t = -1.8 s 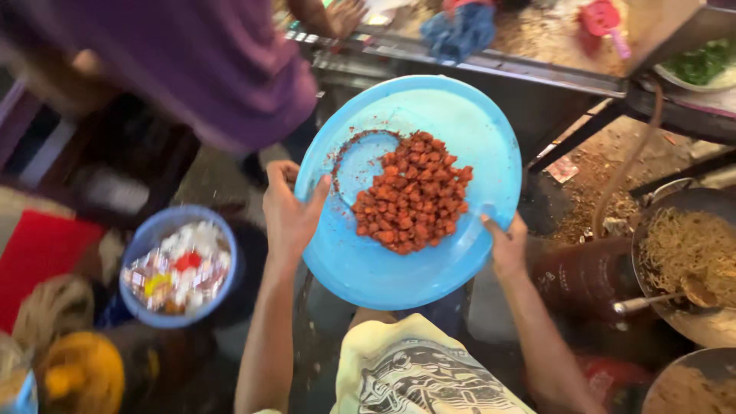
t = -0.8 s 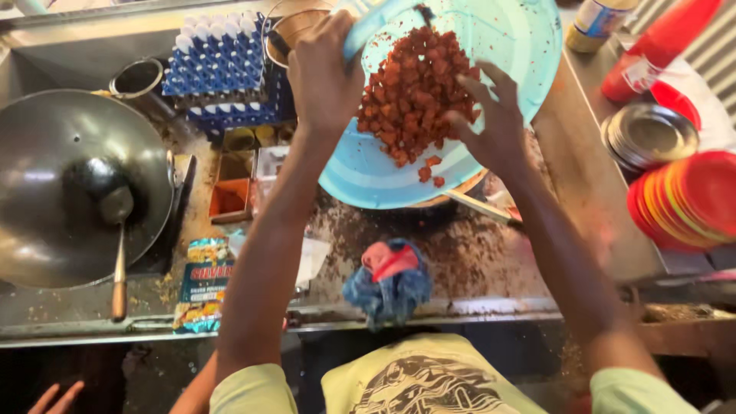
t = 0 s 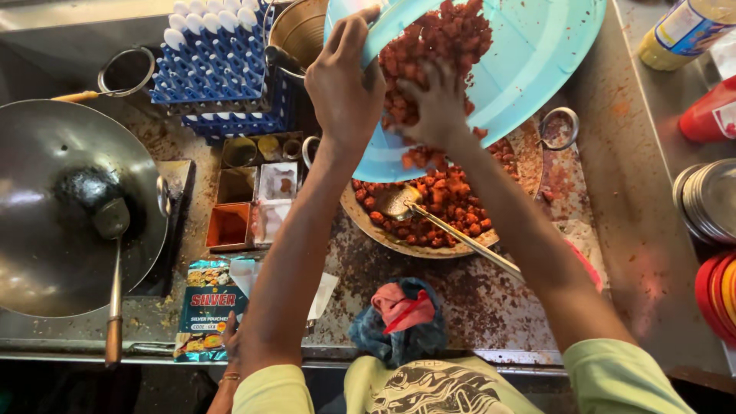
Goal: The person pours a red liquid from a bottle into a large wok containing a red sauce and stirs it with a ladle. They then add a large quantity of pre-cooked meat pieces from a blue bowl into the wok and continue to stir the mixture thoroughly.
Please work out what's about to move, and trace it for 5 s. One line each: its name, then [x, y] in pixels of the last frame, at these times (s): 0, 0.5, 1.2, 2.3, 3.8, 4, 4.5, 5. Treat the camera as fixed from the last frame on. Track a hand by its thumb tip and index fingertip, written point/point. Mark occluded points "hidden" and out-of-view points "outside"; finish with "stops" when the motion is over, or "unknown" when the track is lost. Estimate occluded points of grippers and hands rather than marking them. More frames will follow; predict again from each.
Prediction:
light blue plastic bowl: [466, 63] [458, 92] [418, 102] [377, 136] outside outside outside outside
left hand: [368, 61]/[370, 24] [365, 56]/[357, 24] [323, 29]/[312, 21] [239, 53]/[235, 55] outside outside outside outside
right hand: [399, 127]/[409, 88] [418, 128]/[440, 100] [435, 124]/[449, 102] [457, 123]/[467, 109] outside outside outside outside

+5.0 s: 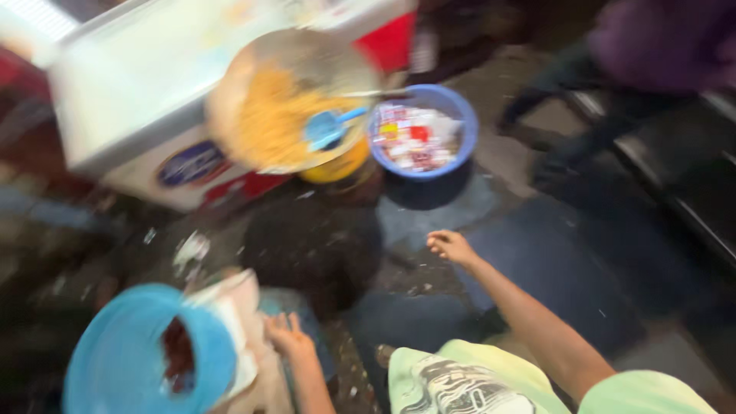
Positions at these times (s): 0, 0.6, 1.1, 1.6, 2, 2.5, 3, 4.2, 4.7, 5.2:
left hand: [267, 312]/[272, 307] [585, 176]/[587, 181] [707, 62]/[701, 69] outside outside outside outside outside outside outside
right hand: [427, 240]/[424, 236] [618, 207]/[613, 201] outside outside outside outside outside outside outside outside

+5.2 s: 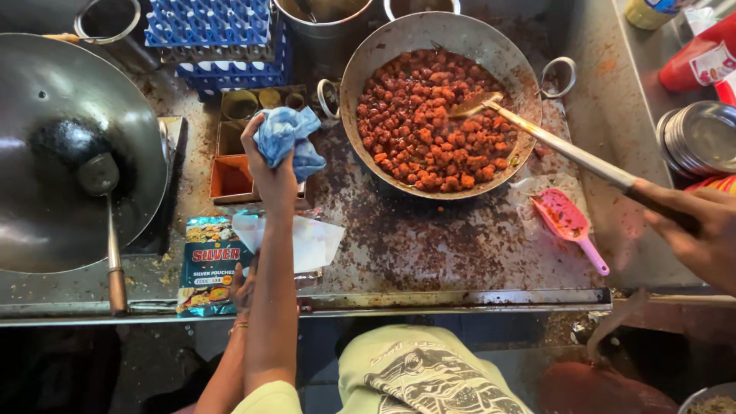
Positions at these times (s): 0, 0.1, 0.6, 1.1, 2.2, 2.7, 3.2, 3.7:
blue and pink cloth: [289, 139] [295, 127] [292, 109] [316, 84] stops
long metal ladle with black handle: [575, 153] [535, 138] [494, 126] [540, 131] [550, 137] [518, 144] [486, 133] [511, 131]
left hand: [294, 138]/[265, 112] [298, 135]/[268, 108] [287, 117]/[269, 95] [318, 93]/[308, 64] [326, 94]/[310, 61] stops
right hand: [621, 203]/[610, 170] [585, 187]/[577, 161] [554, 173]/[547, 151] [586, 170]/[576, 148] [596, 186]/[595, 159] [555, 186]/[553, 162] [526, 180]/[527, 158] [550, 183]/[552, 157]

